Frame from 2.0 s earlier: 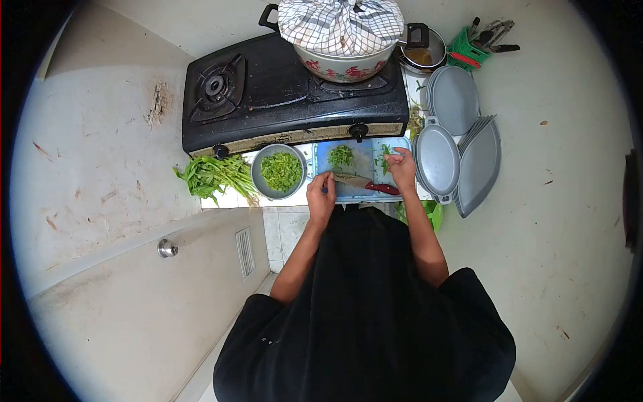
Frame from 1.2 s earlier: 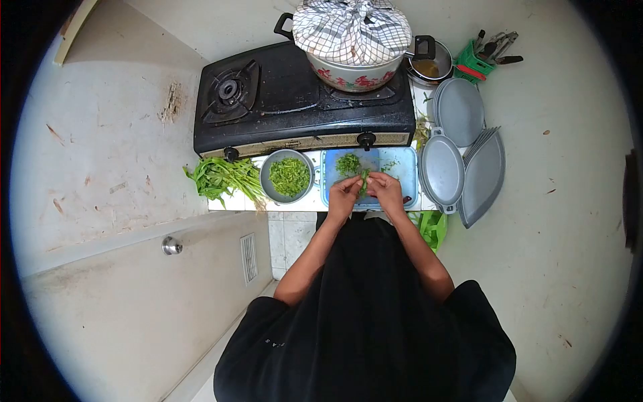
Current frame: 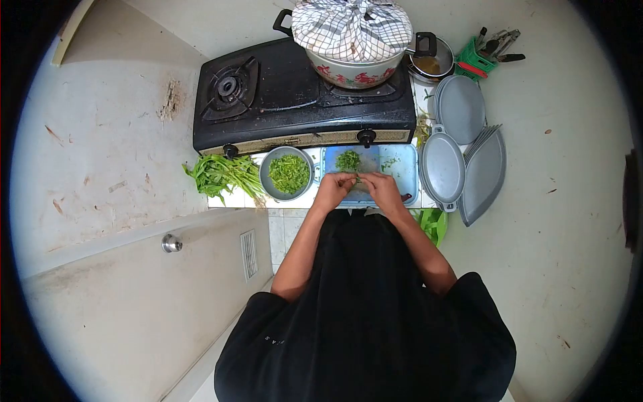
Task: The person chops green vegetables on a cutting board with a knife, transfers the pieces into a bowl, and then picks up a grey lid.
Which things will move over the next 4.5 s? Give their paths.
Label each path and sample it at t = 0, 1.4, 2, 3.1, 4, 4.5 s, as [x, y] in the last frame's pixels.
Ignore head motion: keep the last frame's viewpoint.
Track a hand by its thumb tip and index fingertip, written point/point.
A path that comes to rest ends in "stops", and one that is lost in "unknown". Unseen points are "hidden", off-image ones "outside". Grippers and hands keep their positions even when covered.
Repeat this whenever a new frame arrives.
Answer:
knife with red handle: [376, 191] [376, 191] hidden [370, 187] [370, 175] [366, 185]
small sprig of greens: [358, 180] [353, 173] [355, 171] [336, 182] [332, 185] [341, 179]
left hand: [353, 183]/[355, 179] [348, 171]/[352, 167] [351, 170]/[355, 171] [333, 184]/[337, 181] [332, 183]/[333, 181] [339, 181]/[339, 177]
right hand: [364, 182]/[360, 174] [355, 178]/[353, 171] [359, 171]/[355, 167] [387, 197]/[389, 189] [382, 184]/[387, 182] [375, 198]/[379, 197]

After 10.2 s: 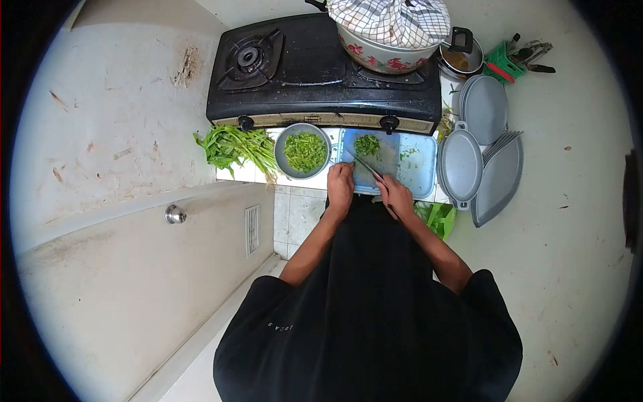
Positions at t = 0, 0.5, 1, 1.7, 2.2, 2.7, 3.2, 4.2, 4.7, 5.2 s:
right hand: [379, 183]/[384, 182] [381, 188]/[385, 185] [381, 189]/[383, 183] [383, 183]/[386, 180] [384, 187]/[389, 186] [385, 189]/[386, 183] [385, 188]/[387, 185] [383, 196]/[385, 191] [382, 192]/[383, 188] [377, 187]/[382, 187]

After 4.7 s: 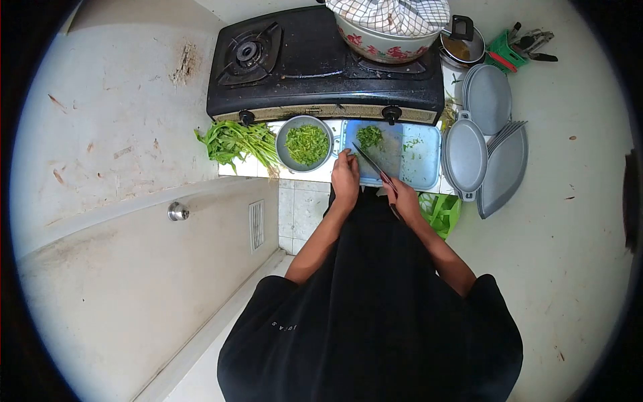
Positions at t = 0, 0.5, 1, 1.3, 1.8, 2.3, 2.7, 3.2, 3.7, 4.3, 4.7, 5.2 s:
knife with red handle: [380, 172] [378, 168] [378, 178] [375, 168] [377, 175] [393, 167] [400, 157] [407, 161] [394, 165] [407, 163] [404, 161] [402, 160]
pile of chopped greens: [370, 136] [370, 136] [370, 136] [370, 136] [370, 136] [370, 136] [372, 136] [372, 143] [370, 149] [369, 151] [366, 144] [310, 138]
left hand: [353, 160]/[349, 150] [354, 164]/[352, 157] [356, 170]/[345, 152] [358, 172]/[348, 154] [346, 162]/[338, 148] [351, 157]/[348, 143] [365, 142]/[359, 123] [363, 143]/[364, 124] [361, 150]/[362, 132] [367, 160]/[379, 143] [371, 142]/[373, 132] [318, 131]/[319, 122]
right hand: [386, 184]/[387, 179] [381, 178]/[386, 178] [383, 189]/[386, 185] [380, 178]/[383, 174] [385, 186]/[386, 181] [398, 179]/[400, 174] [403, 169]/[408, 168] [411, 176]/[415, 173] [399, 178]/[403, 175] [410, 178]/[413, 173] stops

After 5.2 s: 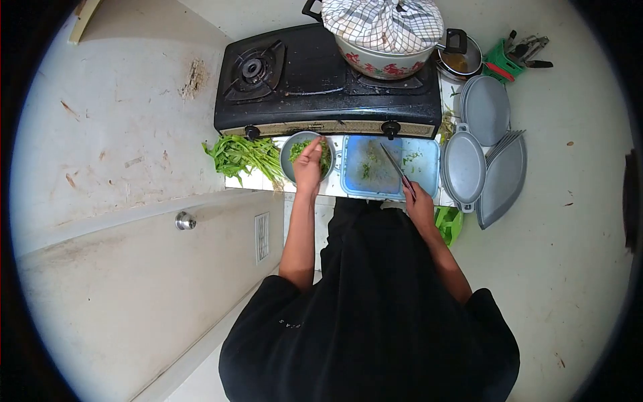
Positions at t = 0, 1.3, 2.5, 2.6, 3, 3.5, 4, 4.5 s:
knife with red handle: [401, 174] [399, 177] [381, 164] [379, 164] [377, 161] [379, 160] [381, 159] [395, 166]
left hand: [320, 147]/[321, 137] [362, 169]/[364, 156] [299, 160]/[299, 151] [300, 159]/[298, 153] [305, 156]/[304, 155] [304, 154]/[304, 155] [299, 149]/[298, 153] [429, 127]/[430, 119]
right hand: [406, 188]/[408, 184] [404, 190]/[406, 185] [389, 178]/[391, 168] [388, 177]/[389, 167] [387, 174]/[386, 163] [388, 174]/[393, 160] [407, 174]/[409, 166] [486, 214]/[493, 217]

